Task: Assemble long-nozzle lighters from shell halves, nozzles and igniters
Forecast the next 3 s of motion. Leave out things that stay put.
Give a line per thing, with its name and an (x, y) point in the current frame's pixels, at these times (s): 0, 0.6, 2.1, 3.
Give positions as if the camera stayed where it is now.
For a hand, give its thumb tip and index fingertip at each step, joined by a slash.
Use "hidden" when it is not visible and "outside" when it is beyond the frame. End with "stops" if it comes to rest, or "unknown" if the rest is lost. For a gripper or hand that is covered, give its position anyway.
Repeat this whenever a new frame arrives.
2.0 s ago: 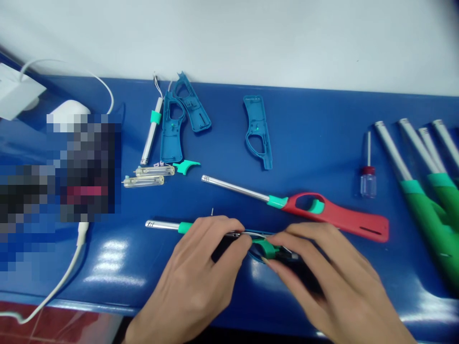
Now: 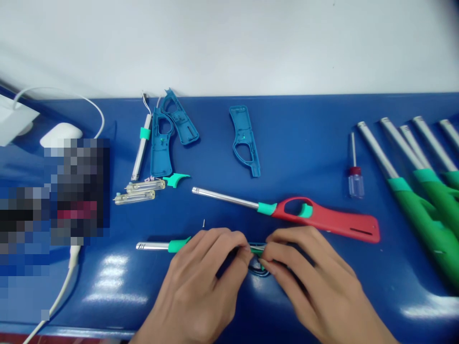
left hand: (232, 255)/(252, 258) (227, 250)/(249, 249) (243, 251)/(257, 256) (235, 268)/(257, 257)
right hand: (271, 260)/(261, 259) (268, 261)/(264, 259) (269, 261)/(270, 263) (272, 261)/(267, 252)

